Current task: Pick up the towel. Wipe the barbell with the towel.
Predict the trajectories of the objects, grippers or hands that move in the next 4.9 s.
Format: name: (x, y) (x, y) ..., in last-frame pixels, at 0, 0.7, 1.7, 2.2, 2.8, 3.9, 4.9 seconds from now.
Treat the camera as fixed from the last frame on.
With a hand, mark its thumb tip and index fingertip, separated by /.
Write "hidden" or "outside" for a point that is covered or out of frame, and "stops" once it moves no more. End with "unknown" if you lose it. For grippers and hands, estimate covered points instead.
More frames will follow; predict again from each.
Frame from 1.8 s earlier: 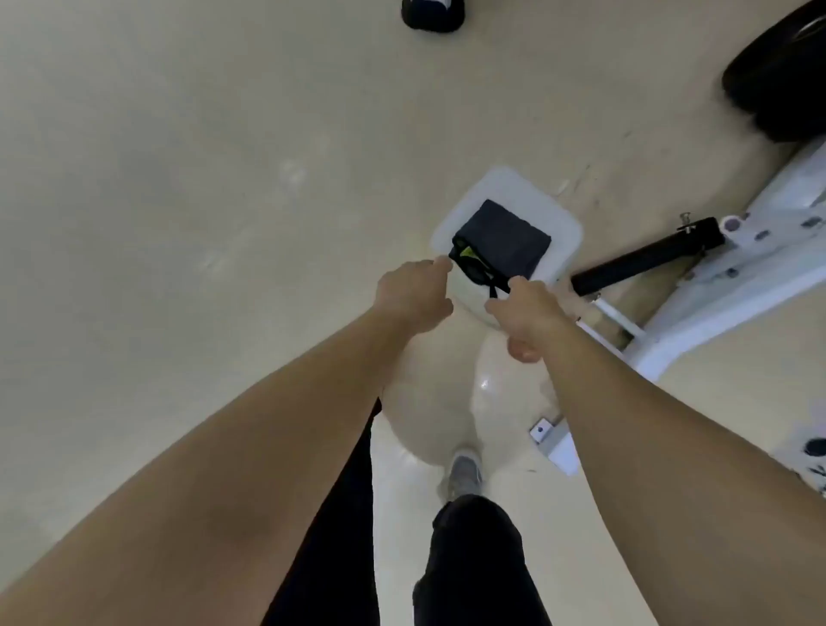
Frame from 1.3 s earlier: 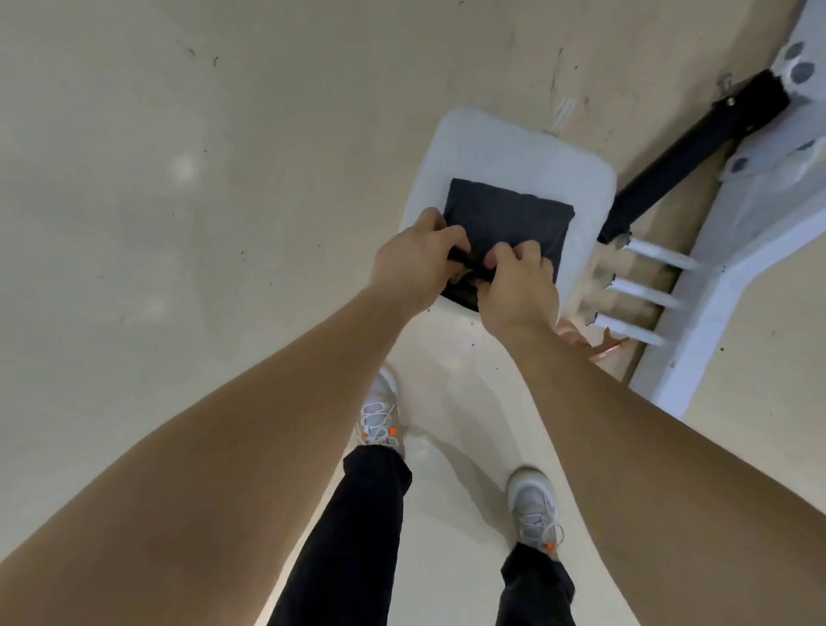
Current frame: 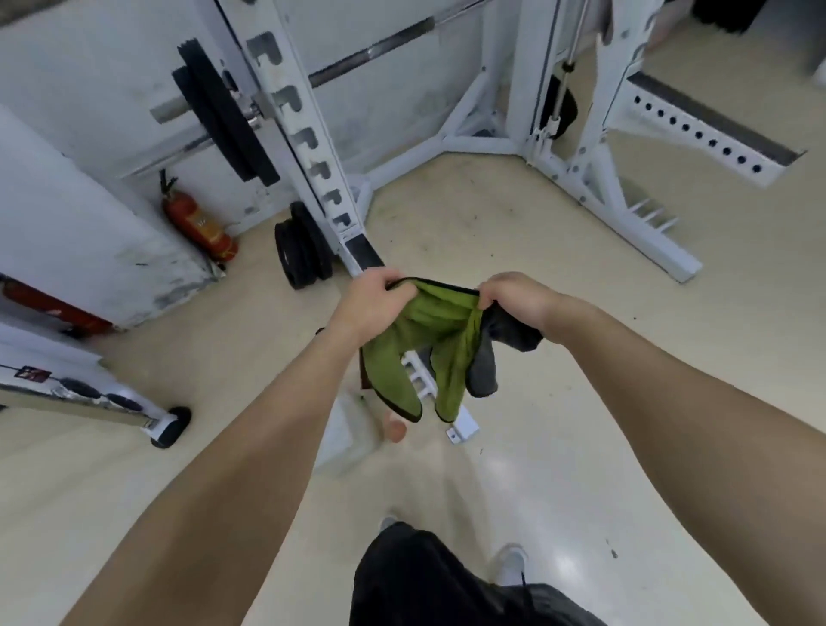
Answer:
green and dark grey towel: (443, 338) (689, 87) outside outside outside outside outside
left hand: (414, 289)/(414, 303) (664, 18)/(651, 28) outside outside outside outside outside
right hand: (482, 308)/(484, 307) (681, 71)/(679, 88) outside outside outside outside outside

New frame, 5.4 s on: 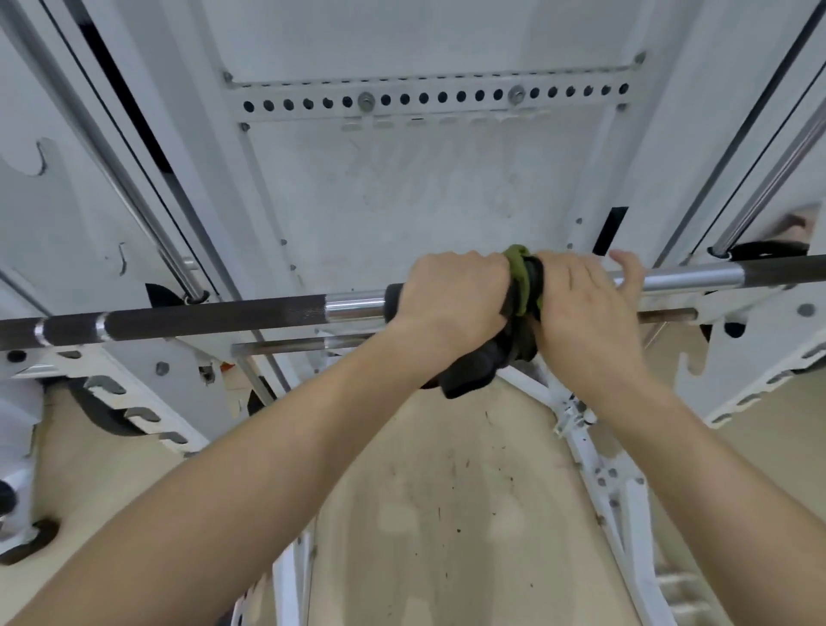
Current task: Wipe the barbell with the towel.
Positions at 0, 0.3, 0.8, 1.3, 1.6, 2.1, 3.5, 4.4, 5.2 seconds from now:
green and dark grey towel: (510, 323) (358, 328) (569, 311) (811, 290) outside outside outside outside outside
left hand: (492, 291)/(490, 278) (353, 302)/(331, 294) (543, 292)/(535, 286) (780, 259)/(781, 257) outside outside outside outside outside
right hand: (565, 293)/(553, 265) (413, 286)/(400, 285) (635, 265)/(610, 261) outside outside outside outside outside outside

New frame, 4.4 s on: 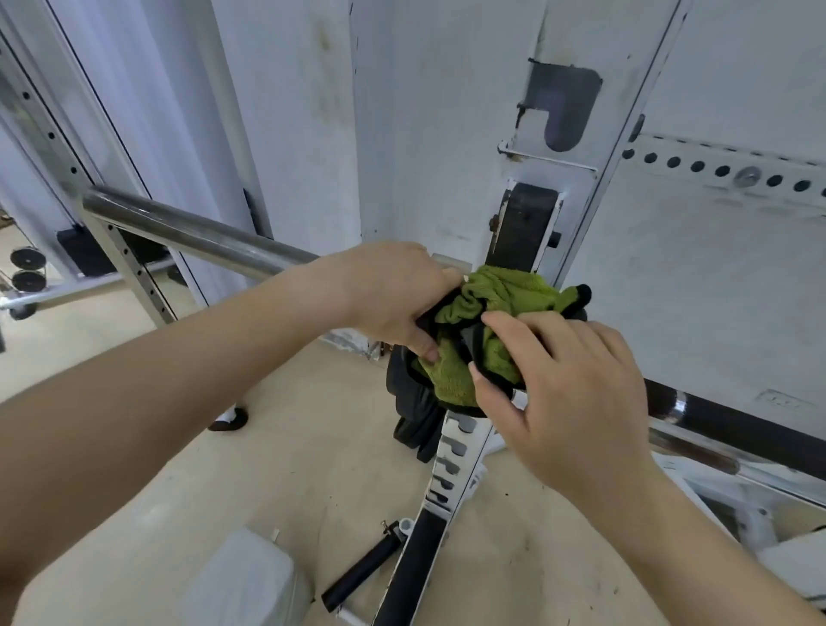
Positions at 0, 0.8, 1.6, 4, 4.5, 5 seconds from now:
green and dark grey towel: (488, 325) (449, 256) (464, 299) (401, 350) (416, 335) (458, 288)
left hand: (435, 358)/(441, 295) (447, 239)/(473, 247) (371, 307)/(388, 305) unknown
right hand: (484, 352)/(497, 320) (385, 327)/(468, 175) (410, 345)/(413, 316) (399, 415)/(416, 333) (424, 378)/(432, 311) (484, 332)/(498, 274)

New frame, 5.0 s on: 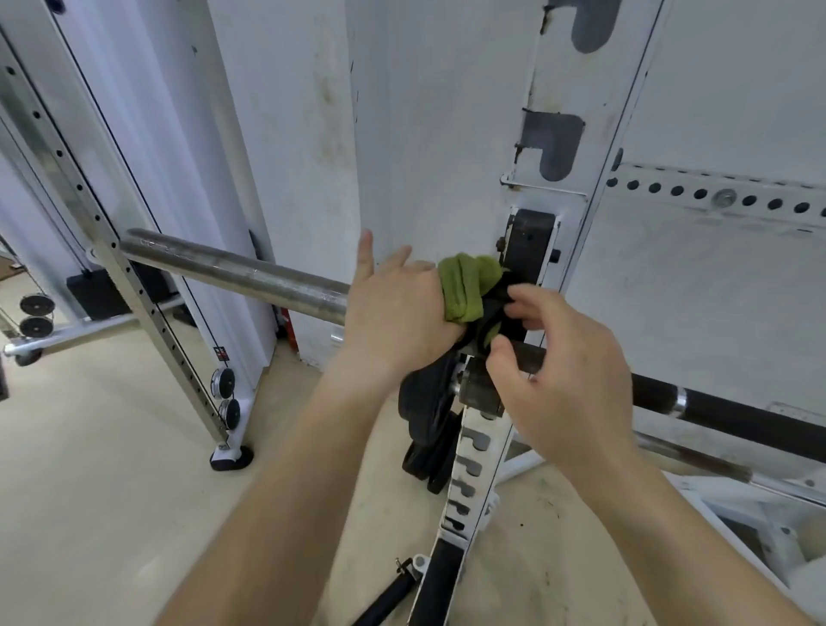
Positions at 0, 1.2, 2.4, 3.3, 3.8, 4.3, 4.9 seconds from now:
green and dark grey towel: (471, 303) outside outside outside outside outside hidden
left hand: (473, 302)/(446, 298) (814, 446)/(789, 418) outside outside outside outside unknown
right hand: (499, 339)/(507, 289) outside outside outside outside outside unknown

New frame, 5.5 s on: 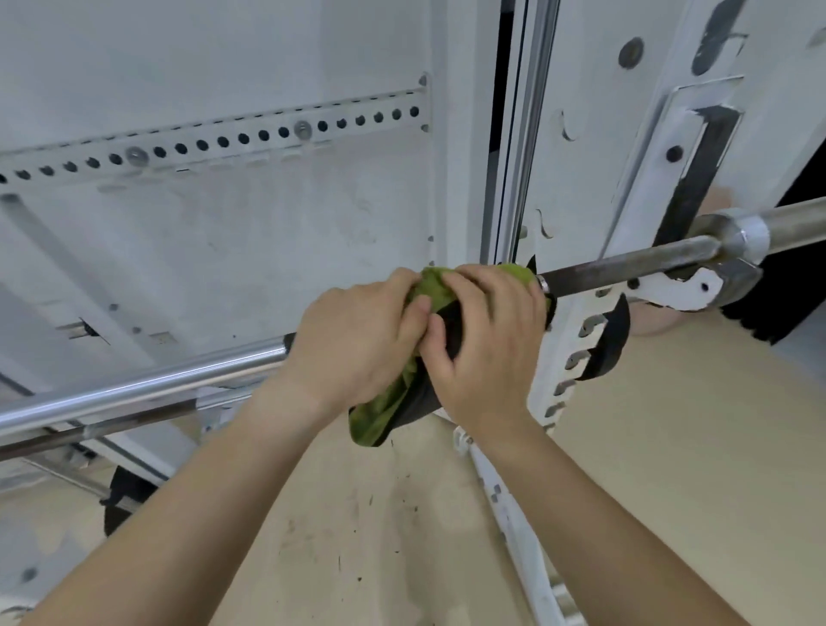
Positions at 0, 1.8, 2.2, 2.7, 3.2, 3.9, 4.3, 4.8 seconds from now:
green and dark grey towel: (432, 336) (554, 284) (632, 267) (636, 340) (792, 231) (712, 251) (707, 249) (706, 255)
left hand: (426, 291)/(418, 287) (502, 301)/(503, 278) (591, 256)/(576, 278) (643, 302)/(563, 288) (593, 275)/(584, 266) (557, 281)/(562, 274) (580, 291)/(571, 278) (597, 289)/(569, 286)
right hand: (441, 307)/(458, 275) (579, 279)/(546, 250) (630, 269)/(616, 247) (703, 299)/(670, 286) (807, 192)/(806, 173) (662, 236)/(658, 234) (660, 250)/(651, 241) (666, 270)/(649, 259)

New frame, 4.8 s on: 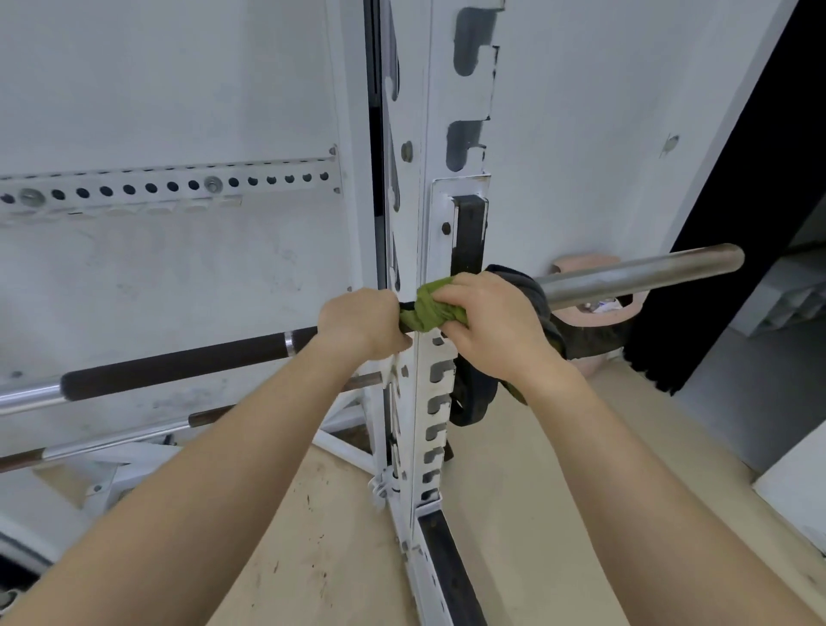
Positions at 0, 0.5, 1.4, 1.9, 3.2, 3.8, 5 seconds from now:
green and dark grey towel: (471, 310) (439, 377) (729, 613) outside (601, 317) (640, 300) (650, 292)
left hand: (406, 337)/(382, 333) (454, 408)/(438, 365) (704, 529)/(760, 524) outside (512, 292)/(494, 276) (559, 271)/(545, 268) (619, 261)/(615, 268)
right hand: (442, 321)/(431, 312) (460, 315)/(438, 315) (775, 513)/(748, 522) outside (570, 273)/(555, 275) (641, 255)/(629, 255) (628, 263)/(613, 262)

